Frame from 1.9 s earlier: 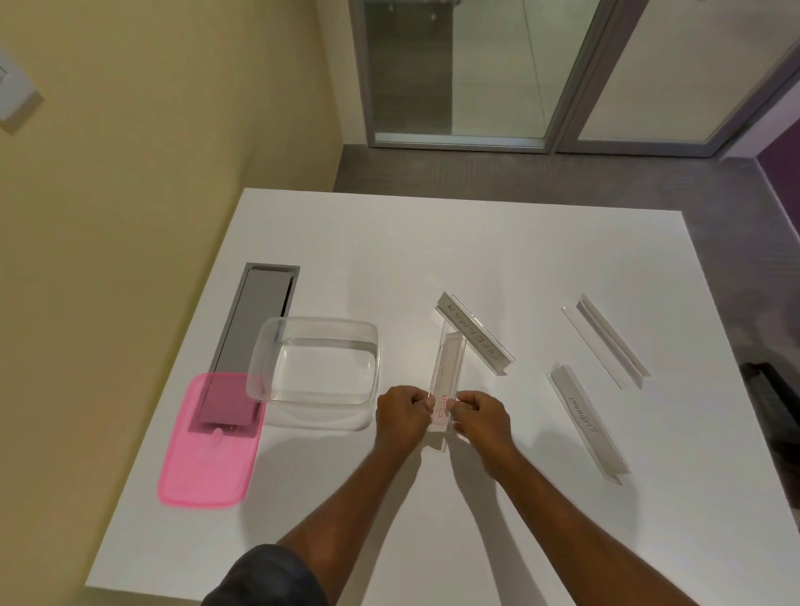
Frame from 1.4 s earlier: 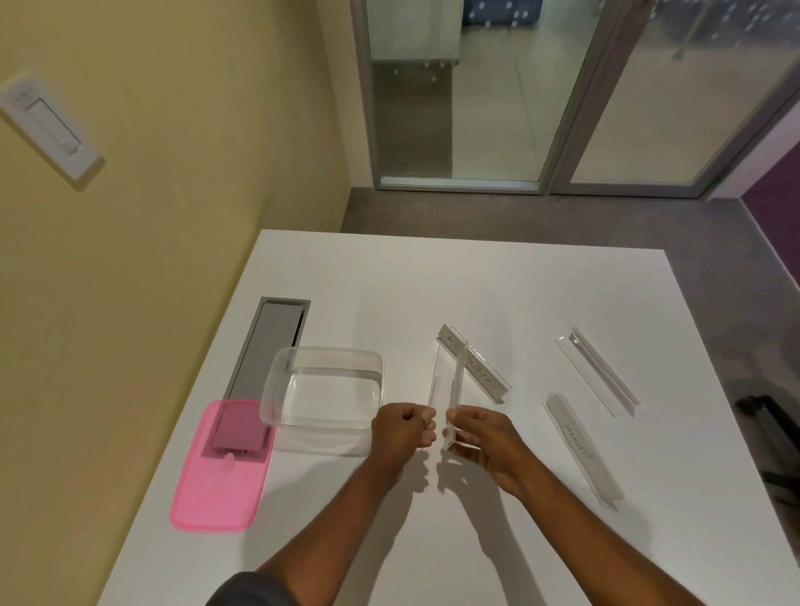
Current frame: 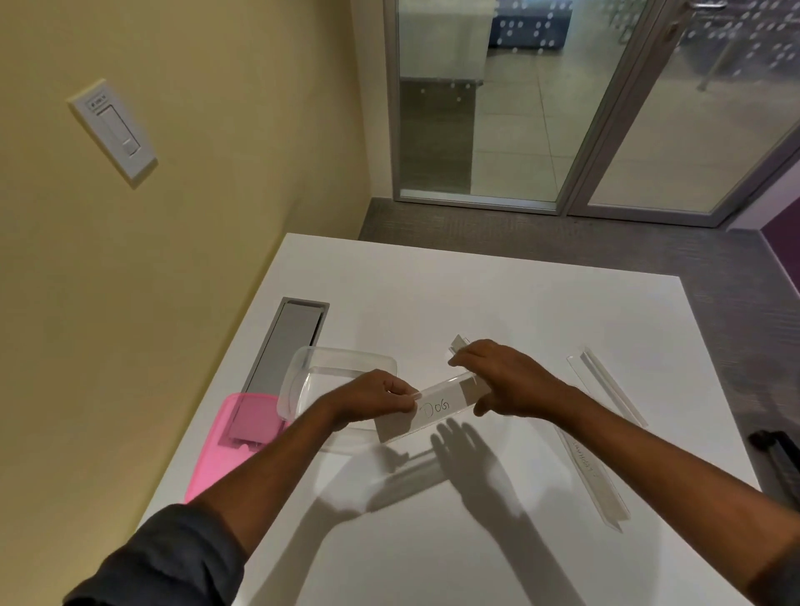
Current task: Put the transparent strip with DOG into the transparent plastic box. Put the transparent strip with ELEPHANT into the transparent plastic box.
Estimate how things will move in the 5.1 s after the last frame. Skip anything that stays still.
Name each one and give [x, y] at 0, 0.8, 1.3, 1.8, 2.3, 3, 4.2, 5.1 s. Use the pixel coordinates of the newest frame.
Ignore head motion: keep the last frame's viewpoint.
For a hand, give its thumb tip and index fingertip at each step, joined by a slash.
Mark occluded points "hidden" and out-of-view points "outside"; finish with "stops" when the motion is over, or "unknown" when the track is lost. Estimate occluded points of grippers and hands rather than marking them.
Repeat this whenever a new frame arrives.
transparent strip labeled DOG: [432, 404] [360, 378] [344, 384] stops
transparent strip labeled ELEPHANT: [592, 476] [592, 476] [592, 476] [592, 476] [592, 476] [592, 476] [593, 462] [588, 441]
left hand: [413, 402]/[421, 406] [327, 393]/[335, 362] [308, 382]/[318, 371] [313, 378]/[318, 377] [317, 378]/[322, 371] [456, 366]/[459, 366] [599, 492]/[593, 494] [580, 482]/[562, 448]
right hand: [478, 409]/[454, 360] [385, 396]/[382, 363] [371, 394]/[370, 374] [379, 388]/[371, 381] [380, 384]/[371, 380] [487, 390]/[492, 377] [621, 495]/[622, 502] [640, 463]/[636, 422]

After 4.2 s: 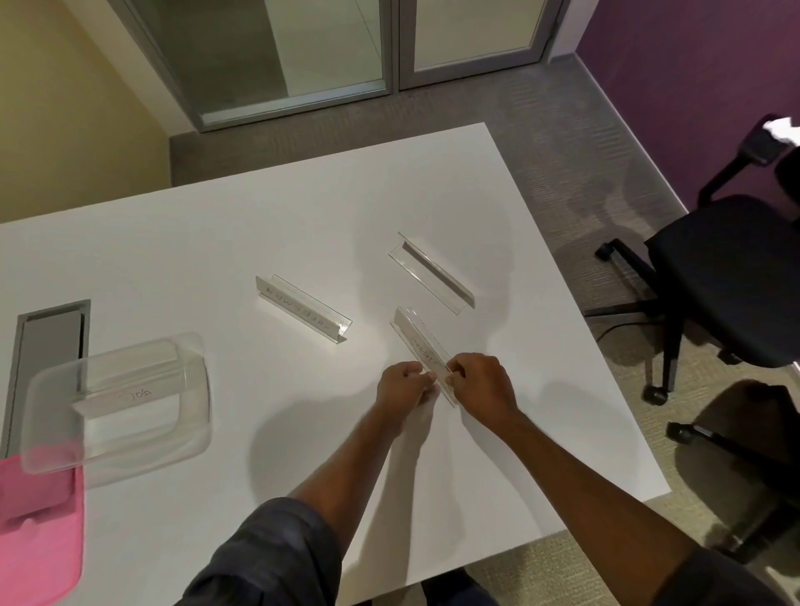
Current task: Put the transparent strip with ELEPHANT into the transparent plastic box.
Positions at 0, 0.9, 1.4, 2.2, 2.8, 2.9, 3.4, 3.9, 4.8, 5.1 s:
transparent strip labeled ELEPHANT: [425, 354] [401, 340] [370, 364] [192, 375] [94, 387] [95, 389] [121, 388] [133, 389] stops
left hand: [433, 381]/[426, 386] [401, 386]/[384, 357] [342, 396]/[347, 356] [139, 411]/[161, 367] [41, 418]/[54, 376] [49, 415]/[60, 377] [84, 407]/[90, 386] [89, 396]/[96, 386] [201, 328]/[203, 320] [286, 331]/[285, 331]
right hand: [453, 375]/[454, 381] [449, 341]/[431, 303] [406, 374]/[386, 342] [223, 388]/[207, 349] [138, 393]/[126, 362] [140, 394]/[129, 364] [159, 378]/[148, 369] [178, 386]/[165, 376] [245, 326]/[251, 306] [315, 325]/[322, 308]

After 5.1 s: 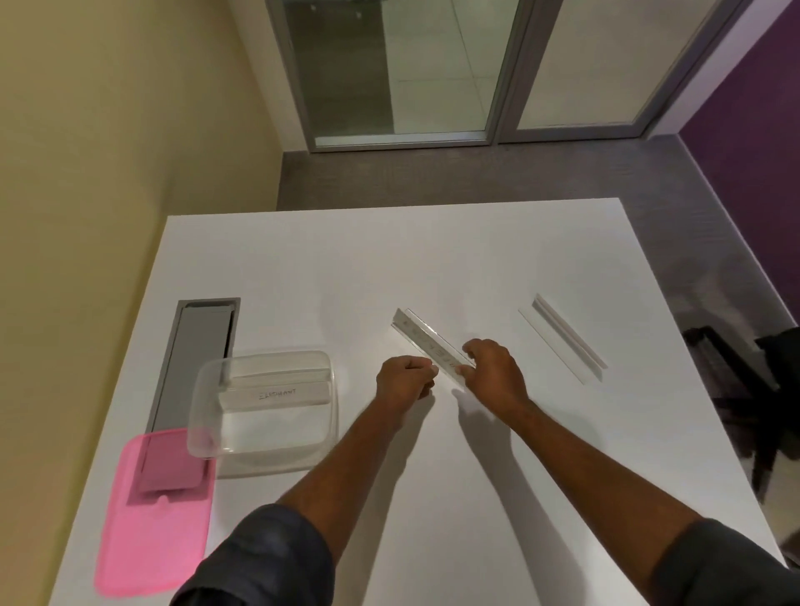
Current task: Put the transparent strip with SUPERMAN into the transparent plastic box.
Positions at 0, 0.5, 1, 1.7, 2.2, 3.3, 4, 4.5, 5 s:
transparent strip labeled SUPERMAN: [432, 345] [431, 346] [428, 341] [448, 341] [457, 366] [278, 395] [265, 411] [269, 428] [272, 431]
left hand: [435, 371]/[434, 371] [450, 375]/[449, 385] [464, 351]/[456, 359] [447, 381]/[430, 353] [434, 397]/[432, 355] [230, 429]/[245, 384] [211, 421]/[235, 400] [220, 426]/[237, 414] [224, 429]/[238, 418]
right hand: [459, 370]/[466, 354] [466, 371]/[466, 373] [461, 368]/[461, 368] [497, 349]/[483, 308] [505, 377]/[483, 346] [331, 405]/[313, 372] [310, 402]/[299, 392] [312, 414]/[303, 402] [312, 414]/[306, 408]

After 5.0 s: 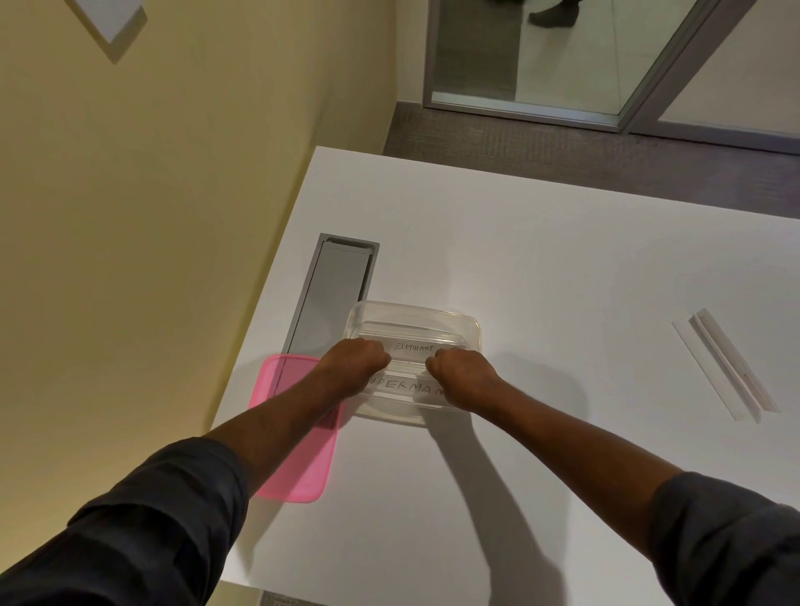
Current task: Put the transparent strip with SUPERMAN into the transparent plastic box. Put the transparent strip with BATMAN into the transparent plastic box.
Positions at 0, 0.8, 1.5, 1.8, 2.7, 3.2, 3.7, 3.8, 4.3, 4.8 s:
transparent strip labeled BATMAN: [726, 365] [726, 365] [731, 365] [716, 363] [721, 355] [718, 357] [697, 364] [685, 370] [620, 371] [492, 355]
left hand: [364, 369]/[376, 362] [508, 324]/[512, 320] [726, 391]/[720, 388] [768, 389]/[757, 392] [756, 382]/[740, 380] [741, 388]/[732, 385] [685, 369]/[656, 317] [658, 376]/[649, 316] [564, 380]/[586, 347] [429, 367]/[450, 327]
right hand: [451, 377]/[443, 369] [516, 364]/[517, 348] [773, 418]/[777, 413] [785, 416]/[790, 406] [775, 405]/[796, 415] [771, 407]/[766, 398] [777, 428]/[765, 393] [771, 429]/[757, 393] [690, 419]/[674, 376] [553, 396]/[542, 357]

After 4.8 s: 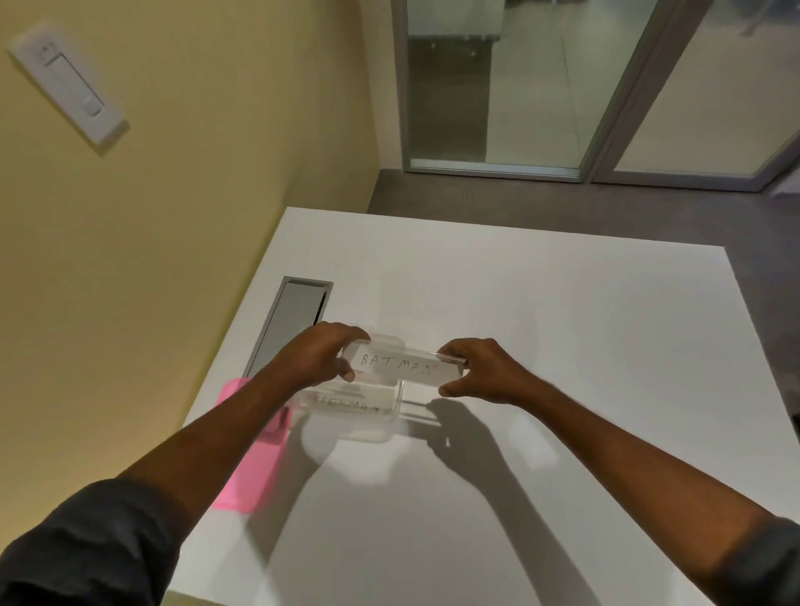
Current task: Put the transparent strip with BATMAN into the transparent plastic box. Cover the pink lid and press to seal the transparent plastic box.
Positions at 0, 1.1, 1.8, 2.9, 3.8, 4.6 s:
transparent strip labeled BATMAN: [402, 365] [329, 389] [334, 394] [313, 400] [313, 400] hidden
pink plastic lid: [254, 452] [254, 452] [254, 452] [249, 444] [228, 409] [250, 336]
left hand: [345, 376]/[364, 342] [293, 379]/[301, 367] [293, 381]/[304, 370] [194, 448]/[199, 435] [186, 423]/[188, 424] [155, 325]/[202, 322]
right hand: [445, 396]/[441, 364] [382, 400]/[377, 380] [385, 395]/[379, 390] [269, 469]/[279, 467] [236, 430]/[239, 401] [285, 388]/[255, 365]

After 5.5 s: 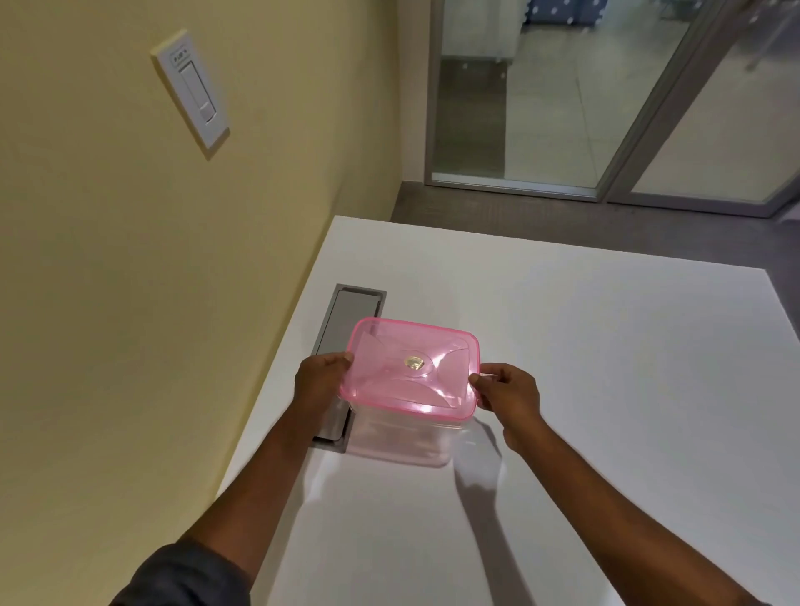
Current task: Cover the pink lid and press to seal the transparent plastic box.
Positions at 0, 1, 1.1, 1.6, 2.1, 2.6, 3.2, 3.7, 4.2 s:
left hand: [348, 359]/[351, 359] [358, 371]/[353, 365] [358, 360]/[350, 351] [367, 337]/[369, 334] [365, 337]/[371, 334] [361, 335]/[368, 340] [362, 334]/[366, 344] [362, 332]/[366, 339] [391, 375]/[382, 340]
right hand: [474, 381]/[479, 374] [473, 391]/[474, 386] [473, 386]/[475, 384] [469, 355]/[469, 348] [469, 353]/[468, 352] [465, 349]/[475, 363] [467, 356]/[477, 363] [466, 351]/[471, 356] [431, 394]/[465, 357]

